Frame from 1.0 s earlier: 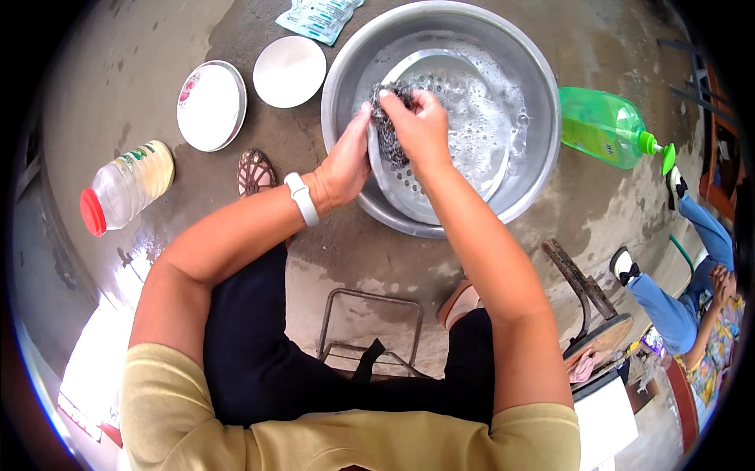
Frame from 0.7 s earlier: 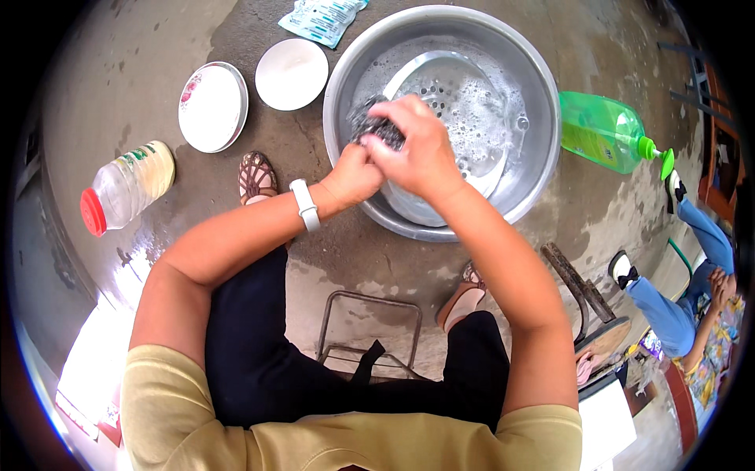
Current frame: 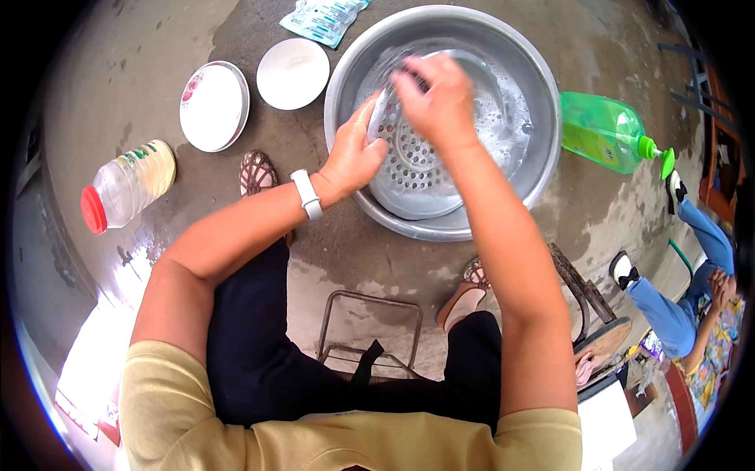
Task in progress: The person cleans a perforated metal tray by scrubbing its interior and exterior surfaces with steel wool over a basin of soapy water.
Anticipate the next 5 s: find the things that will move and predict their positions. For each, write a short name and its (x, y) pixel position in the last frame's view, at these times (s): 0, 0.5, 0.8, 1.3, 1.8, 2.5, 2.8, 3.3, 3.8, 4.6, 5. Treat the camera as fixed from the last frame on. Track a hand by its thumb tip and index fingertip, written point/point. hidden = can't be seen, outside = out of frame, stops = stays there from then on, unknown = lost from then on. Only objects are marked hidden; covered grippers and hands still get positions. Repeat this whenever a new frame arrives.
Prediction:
perforated metal tray: (422, 141) (440, 130) (405, 137) (460, 127) (602, 209) (540, 178) (504, 237) (563, 202) outside (554, 169) (540, 172)
steel wool scrubber: (410, 75) (400, 117) (465, 178) (433, 141) (492, 200) (636, 194) (542, 278) (642, 139) (534, 202) (638, 233) (614, 200)
left hand: (377, 149)/(382, 99) (378, 148)/(388, 98) (404, 109)/(401, 82) (435, 117)/(432, 86) (476, 229)/(587, 180) (369, 137)/outside (368, 202)/(456, 134) (386, 337)/(619, 415) (149, 115)/(120, 1) (341, 174)/(369, 90) (402, 245)/(421, 168)
right hand: (386, 95)/(393, 80) (404, 121)/(406, 103) (495, 179)/(507, 166) (424, 126)/(438, 110) (464, 175)/(488, 122) (653, 201)/(670, 164) (536, 276)/(665, 282) (620, 137)/(651, 129) (546, 170)/(548, 138) (631, 213)/(652, 177) (614, 177)/(632, 162)

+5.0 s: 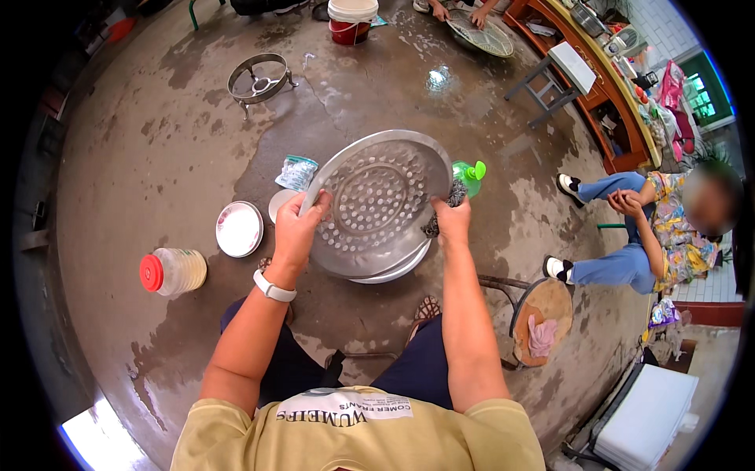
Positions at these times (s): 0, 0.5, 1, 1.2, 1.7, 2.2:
perforated metal tray: (375, 203) (355, 162) (367, 159) (368, 164) (357, 170) (379, 180)
steel wool scrubber: (446, 207) (389, 239) (433, 223) (446, 219) (462, 186) (324, 155)
left hand: (327, 196)/(331, 196) (308, 184)/(315, 181) (304, 180)/(309, 172) (304, 178)/(305, 159) (311, 194)/(304, 159) (319, 202)/(311, 167)
right hand: (434, 197)/(448, 186) (381, 220)/(385, 215) (419, 210)/(424, 197) (430, 209)/(433, 193) (442, 181)/(463, 180) (322, 171)/(339, 141)

